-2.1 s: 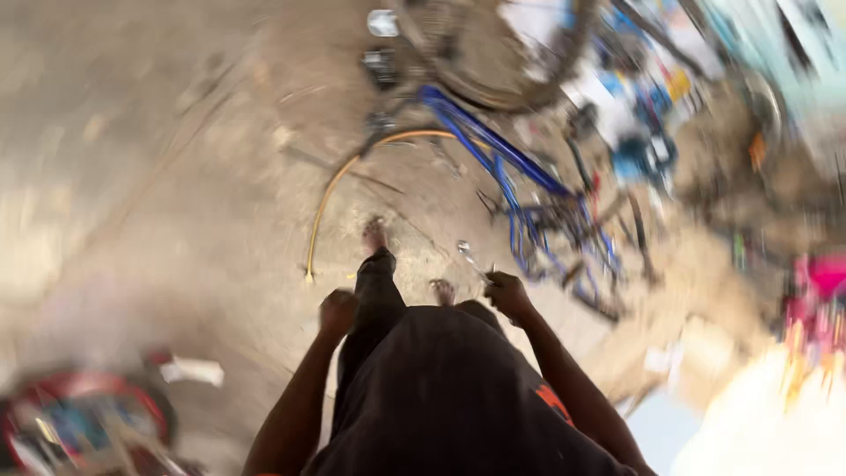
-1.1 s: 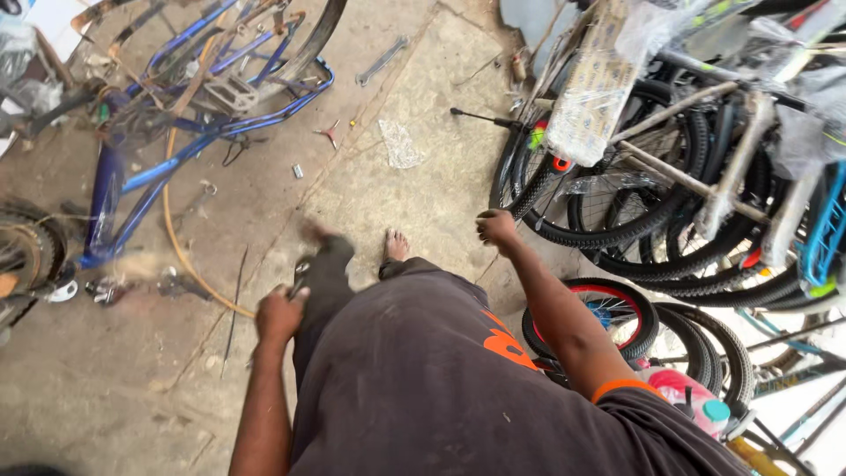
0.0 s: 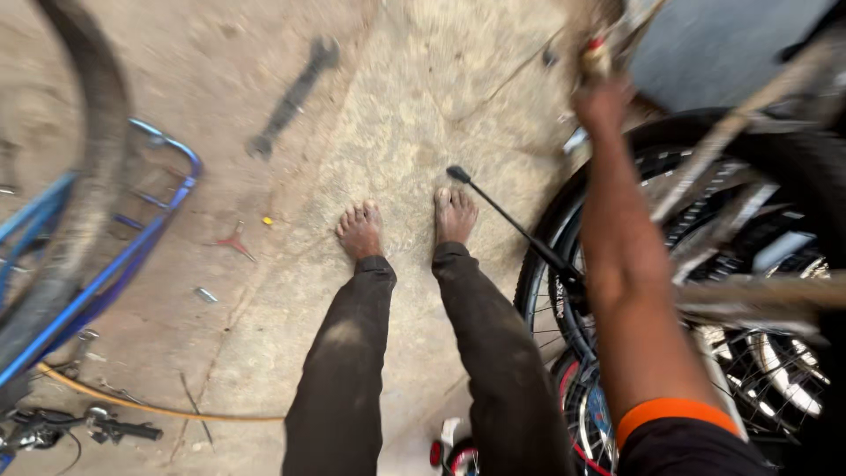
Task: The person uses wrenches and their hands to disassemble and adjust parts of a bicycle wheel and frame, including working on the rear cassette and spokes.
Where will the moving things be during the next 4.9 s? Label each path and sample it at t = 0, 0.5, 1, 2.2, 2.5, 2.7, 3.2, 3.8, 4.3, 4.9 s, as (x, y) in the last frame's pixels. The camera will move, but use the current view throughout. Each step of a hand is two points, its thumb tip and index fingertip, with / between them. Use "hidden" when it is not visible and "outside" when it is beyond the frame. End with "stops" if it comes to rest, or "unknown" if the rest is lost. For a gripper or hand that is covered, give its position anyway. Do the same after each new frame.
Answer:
small oil bottle with red nozzle: (598, 63) (431, 197) outside outside outside outside outside outside outside outside
left hand: (358, 453)/(342, 446) outside outside outside outside outside outside outside outside outside
right hand: (575, 83)/(606, 68) (439, 191)/(451, 170) outside outside outside outside outside outside outside outside

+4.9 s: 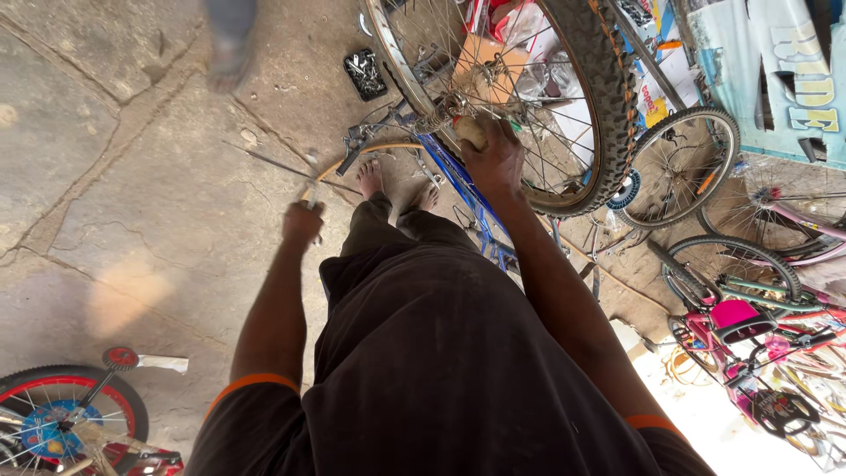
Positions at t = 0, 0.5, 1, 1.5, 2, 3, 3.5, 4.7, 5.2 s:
long silver ring wrench: (312, 196) (331, 220) (333, 214) (315, 266) (341, 279) (344, 235) (341, 234) (372, 17) (405, 157)
small oil bottle with red nozzle: (471, 131) (513, 150) (696, 102) (545, 79) (569, 89) (560, 152) hidden hidden hidden
left hand: (322, 205)/(313, 213) (341, 232)/(329, 237) (345, 235)/(334, 235) (331, 272)/(327, 287) (356, 293)/(349, 309) (354, 261)/(346, 272) (353, 259)/(340, 271) (335, 52)/(332, 56) (318, 48)/(306, 55)
right hand: (468, 138)/(478, 120) (506, 166)/(527, 137) (687, 114)/(704, 92) (541, 92)/(553, 65) (579, 89)/(567, 82) (561, 155)/(567, 144) (709, 136)/(736, 132) (400, 58)/(401, 34) (416, 145)/(411, 136)

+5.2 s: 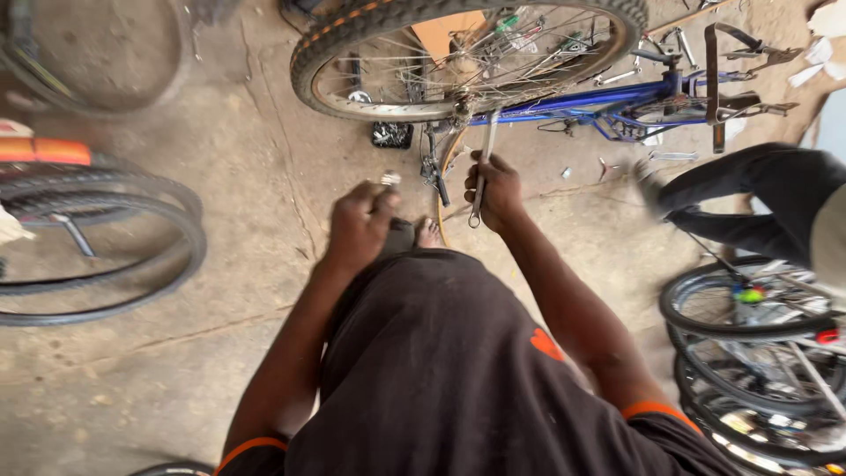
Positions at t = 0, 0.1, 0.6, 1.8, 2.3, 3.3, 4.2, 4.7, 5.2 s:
long silver ring wrench: (482, 172) (477, 178) (450, 155) (470, 160) (533, 114) hidden (475, 150) (531, 205) (427, 137)
silver wrench with thick ring end: (385, 188) (367, 190) (350, 42) hidden outside outside outside outside outside
bicycle wheel with orange-striped knobby tire: (463, 63) (463, 63) (459, 64) (447, 55) (451, 57) (456, 62) (451, 69) (461, 59) (456, 60)
left hand: (394, 198)/(391, 205) (380, 194)/(374, 198) (372, 49)/(365, 46) outside outside (488, 6)/outside (420, 32)/outside (454, 15)/outside (470, 15)/outside
right hand: (480, 159)/(471, 156) (472, 160)/(466, 161) (444, 157)/(436, 159) (471, 150)/(464, 152) (539, 106)/(524, 103) (537, 132)/(525, 126) (498, 149)/(499, 143) (536, 190)/(548, 173) (419, 133)/(429, 133)

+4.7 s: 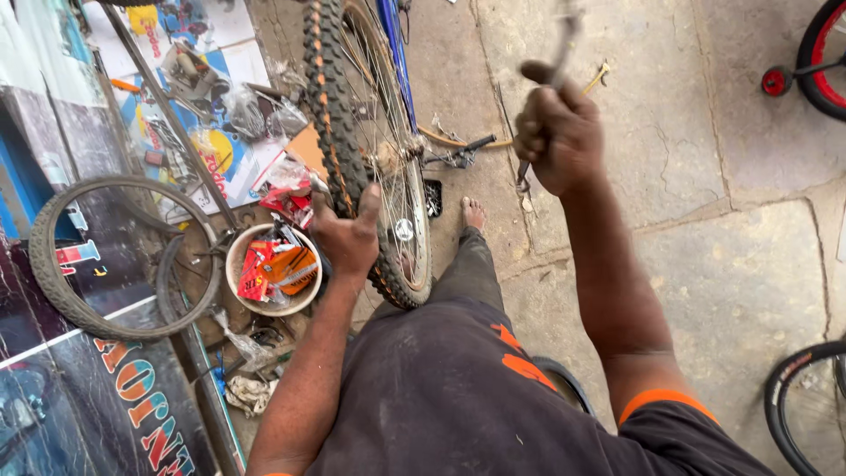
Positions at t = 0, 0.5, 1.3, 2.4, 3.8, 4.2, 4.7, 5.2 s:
long silver ring wrench: (549, 95) (445, 177) (438, 190) (435, 186) (436, 190) (440, 188) (438, 180) (437, 182)
silver wrench with thick ring end: (317, 192) (317, 178) (315, 174) (312, 172) (304, 145) (295, 121) (307, 153) (308, 164)
bicycle wheel with orange-striped knobby tire: (374, 152) (371, 158) (355, 147) (361, 132) (371, 118) (363, 152) (356, 159) (340, 131)
left hand: (373, 189)/(342, 188) (374, 177)/(335, 171) (377, 172)/(338, 167) (380, 183)/(340, 167) (373, 159)/(346, 146) (366, 145)/(337, 133) (370, 171)/(339, 158) (370, 175)/(331, 157)
right hand: (533, 92)/(513, 79) (442, 185)/(441, 175) (439, 208)/(444, 182) (437, 204)/(444, 190) (434, 194)/(437, 196) (429, 209)/(436, 200) (440, 209)/(446, 206) (438, 211)/(442, 201)

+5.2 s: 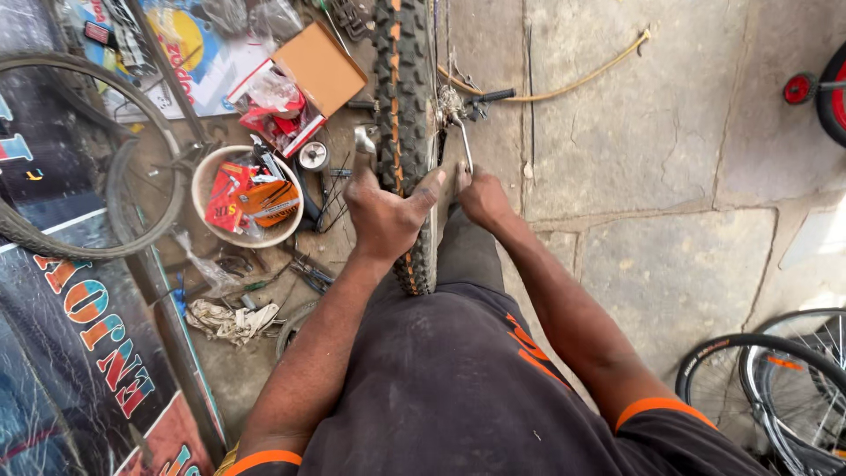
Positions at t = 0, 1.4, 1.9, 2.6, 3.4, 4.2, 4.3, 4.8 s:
long silver ring wrench: (467, 152) (459, 147) (457, 139) (480, 154) (461, 157) (459, 172) (452, 163) (451, 162)
silver wrench with thick ring end: (365, 148) (351, 126) (350, 118) (358, 86) (365, 141) (361, 114) (353, 90) (362, 97)
bicycle wheel with orange-striped knobby tire: (412, 112) (414, 94) (425, 93) (416, 127) (423, 108) (440, 74) (434, 64) (458, 76)
left hand: (441, 176)/(393, 142) (441, 153)/(396, 129) (435, 148)/(395, 119) (432, 123)/(399, 112) (435, 154)/(386, 137) (425, 120)/(377, 108) (426, 112)/(376, 98) (436, 117)/(381, 92)
right hand: (463, 186)/(468, 174) (458, 147)/(458, 137) (462, 137)/(460, 133) (465, 184)/(471, 161) (456, 182)/(457, 165) (451, 193)/(448, 185) (450, 189)/(449, 180) (451, 176)/(448, 168)

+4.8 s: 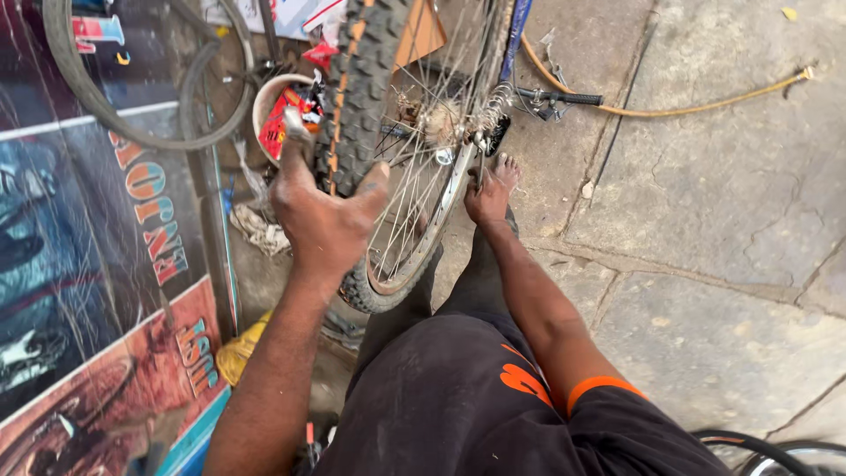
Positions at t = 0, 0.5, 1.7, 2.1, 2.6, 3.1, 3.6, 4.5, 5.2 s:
long silver ring wrench: (480, 167) (482, 168) hidden hidden (492, 180) (479, 175) (480, 172) (490, 178) (472, 183)
silver wrench with thick ring end: (295, 128) (289, 191) (333, 261) (325, 249) (301, 189) (310, 147) (293, 125) (283, 147) (290, 186)
bicycle wheel with orange-striped knobby tire: (420, 126) (387, 193) (345, 169) (361, 166) (352, 218) (352, 215) (345, 191) (369, 180) (355, 210)
left hand: (379, 166)/(324, 125) (374, 228)/(334, 194) (367, 276)/(328, 251) (366, 273)/(338, 239) (373, 237)/(331, 201) (378, 213)/(342, 174) (370, 197)/(337, 152) (364, 199)/(340, 161) (361, 230)/(335, 192)
right hand: (475, 181)/(475, 171) (471, 201)/(480, 193) (468, 195)/(473, 186) (480, 151)/(484, 144) (476, 209)/(485, 194) (460, 211)/(471, 196) (458, 202)/(463, 197) (485, 172)/(488, 167) (461, 197)/(468, 187)

